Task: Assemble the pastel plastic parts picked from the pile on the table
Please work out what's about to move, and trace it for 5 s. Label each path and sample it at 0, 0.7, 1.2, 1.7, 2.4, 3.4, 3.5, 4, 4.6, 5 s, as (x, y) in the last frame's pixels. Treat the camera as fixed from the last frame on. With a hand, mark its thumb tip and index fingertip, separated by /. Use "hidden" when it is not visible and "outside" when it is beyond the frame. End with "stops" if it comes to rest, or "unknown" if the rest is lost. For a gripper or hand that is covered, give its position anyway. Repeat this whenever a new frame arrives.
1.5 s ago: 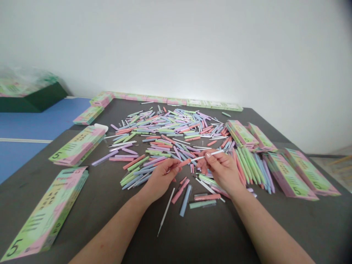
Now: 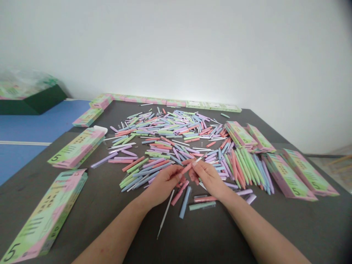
coral pink pen front barrel: (186, 169) (180, 160) (180, 160) (177, 157) (167, 149) (174, 155) (177, 156) (183, 162) stops
white pen refill: (193, 164) (185, 152) (185, 152) (182, 149) (169, 141) (179, 146) (183, 149) (190, 157) stops
left hand: (187, 176)/(189, 178) (179, 168)/(182, 170) (179, 167)/(181, 169) (178, 164)/(179, 166) (169, 157)/(170, 157) (175, 161)/(178, 163) (176, 164)/(179, 163) (180, 166)/(182, 165) stops
right hand: (193, 163)/(183, 167) (209, 155)/(207, 149) (209, 158)/(203, 153) (202, 169)/(187, 167) (185, 165)/(180, 163) (191, 159)/(188, 157) (195, 156)/(190, 153) (210, 148)/(207, 145) (205, 152)/(202, 154) (201, 160)/(196, 159)

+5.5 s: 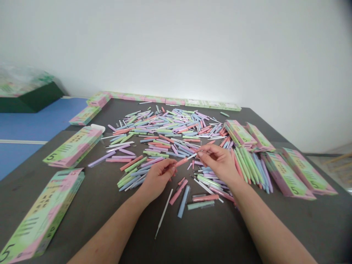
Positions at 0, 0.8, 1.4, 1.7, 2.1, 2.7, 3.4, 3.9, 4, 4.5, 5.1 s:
coral pink pen front barrel: (181, 162) (169, 152) (170, 153) (175, 155) (177, 157) (181, 161) stops
white pen refill: (189, 158) (175, 144) (177, 145) (181, 149) (185, 152) (189, 157) hidden hidden hidden hidden hidden
coral pink pen rear barrel: (210, 143) (210, 143) (207, 144) (201, 148) (210, 146) (216, 147) (203, 157) (202, 160) (202, 160) (201, 160) (198, 159)
left hand: (177, 168)/(180, 165) (170, 159)/(171, 159) (170, 159)/(172, 158) (172, 161)/(175, 159) (173, 163)/(176, 158) (175, 166)/(178, 162) (177, 167)/(182, 165) (176, 167)/(182, 165) (175, 167)/(181, 165) (175, 167)/(181, 165) (173, 166)/(178, 163)
right hand: (197, 154)/(197, 153) (218, 139)/(212, 136) (205, 143)/(207, 146) (205, 145)/(200, 146) (214, 147)/(211, 144) (215, 150)/(215, 146) (201, 160)/(200, 157) (201, 164)/(200, 160) (200, 164)/(200, 160) (198, 163)/(197, 162) (204, 166)/(202, 154)

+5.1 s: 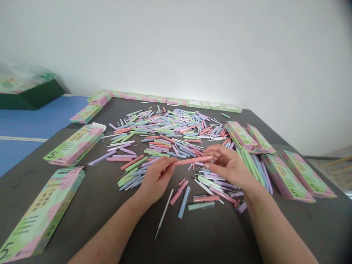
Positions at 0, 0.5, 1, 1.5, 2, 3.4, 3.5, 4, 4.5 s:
coral pink pen front barrel: (183, 163) (183, 164) (182, 163) (181, 162) (181, 163) (179, 161) (179, 161) (176, 160) (173, 160)
coral pink pen rear barrel: (202, 159) (201, 161) (201, 160) (200, 160) (199, 161) (196, 160) (196, 160) (193, 162) (190, 166)
left hand: (174, 166)/(179, 163) (174, 167)/(180, 164) (174, 166)/(180, 164) (173, 166)/(179, 163) (173, 166)/(180, 163) (173, 162)/(175, 164) (173, 162)/(175, 162) (173, 161)/(171, 156) (171, 157)/(169, 152)
right hand: (205, 167)/(203, 155) (204, 158)/(207, 170) (203, 162)/(202, 160) (202, 164)/(200, 156) (202, 160)/(204, 168) (200, 160)/(199, 163) (199, 160)/(199, 164) (198, 161)/(197, 164) (193, 170)/(191, 174)

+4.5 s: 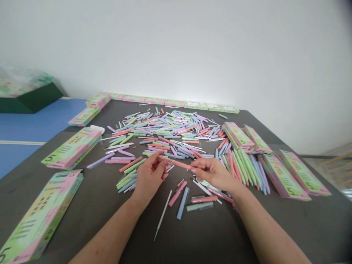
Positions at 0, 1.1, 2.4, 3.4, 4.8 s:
coral pink pen front barrel: hidden hidden hidden (169, 157) (175, 167)
left hand: (169, 159)/(167, 154) (168, 164)/(166, 155) (165, 165)/(165, 157) (171, 163)/(167, 153) (170, 163)/(167, 165)
right hand: (191, 171)/(189, 175) (252, 162)/(253, 167) (204, 150)/(200, 150) (178, 159)/(180, 162) unknown

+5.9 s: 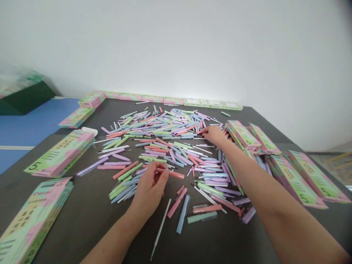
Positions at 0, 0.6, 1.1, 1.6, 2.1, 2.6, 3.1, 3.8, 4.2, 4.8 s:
coral pink pen front barrel: (175, 175) (175, 174) (174, 173) (175, 174) (174, 178) (180, 195) (186, 198) (179, 203) (184, 208) (178, 205)
tiny pen tip piece: hidden hidden hidden hidden (194, 145) (192, 166) (195, 171) (189, 177) (192, 178) (192, 174)
left hand: (169, 169)/(166, 171) (168, 168)/(166, 171) (168, 168)/(165, 171) (168, 168)/(166, 171) (166, 166)/(165, 171) (182, 170)/(183, 168) (198, 176)/(197, 176) (189, 177)/(187, 174) (195, 184)/(194, 182) (190, 178)/(186, 177)
right hand: (204, 134)/(200, 133) (203, 132)/(202, 133) (198, 142)/(198, 142) (197, 145)/(196, 146) (192, 146)/(193, 153) (190, 174)/(189, 173) (196, 180)/(193, 178) (196, 183)/(192, 179) (197, 180)/(192, 179) (198, 180)/(195, 168)

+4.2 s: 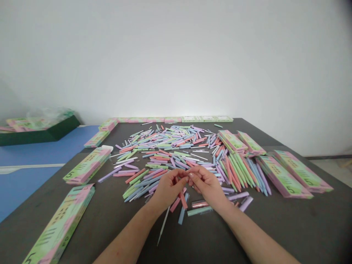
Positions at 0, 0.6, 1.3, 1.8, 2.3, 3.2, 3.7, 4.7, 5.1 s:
coral pink pen front barrel: (183, 199) (177, 194) (176, 193) (179, 196) (180, 196) (184, 197) (184, 197) (184, 196) (183, 186)
left hand: (190, 178)/(189, 178) (184, 172)/(182, 173) (184, 171)/(184, 173) (187, 174)/(187, 176) (187, 174)/(187, 176) (188, 174)/(190, 170) (188, 175)/(191, 174) (188, 175)/(191, 178) (181, 168)/(184, 171)
right hand: (190, 173)/(187, 175) (191, 174)/(190, 167) (190, 178)/(183, 178) (189, 177)/(189, 176) (190, 177)/(190, 177) (189, 175)/(189, 177) (190, 175)/(187, 176) (191, 174)/(188, 174) (194, 173)/(192, 172)

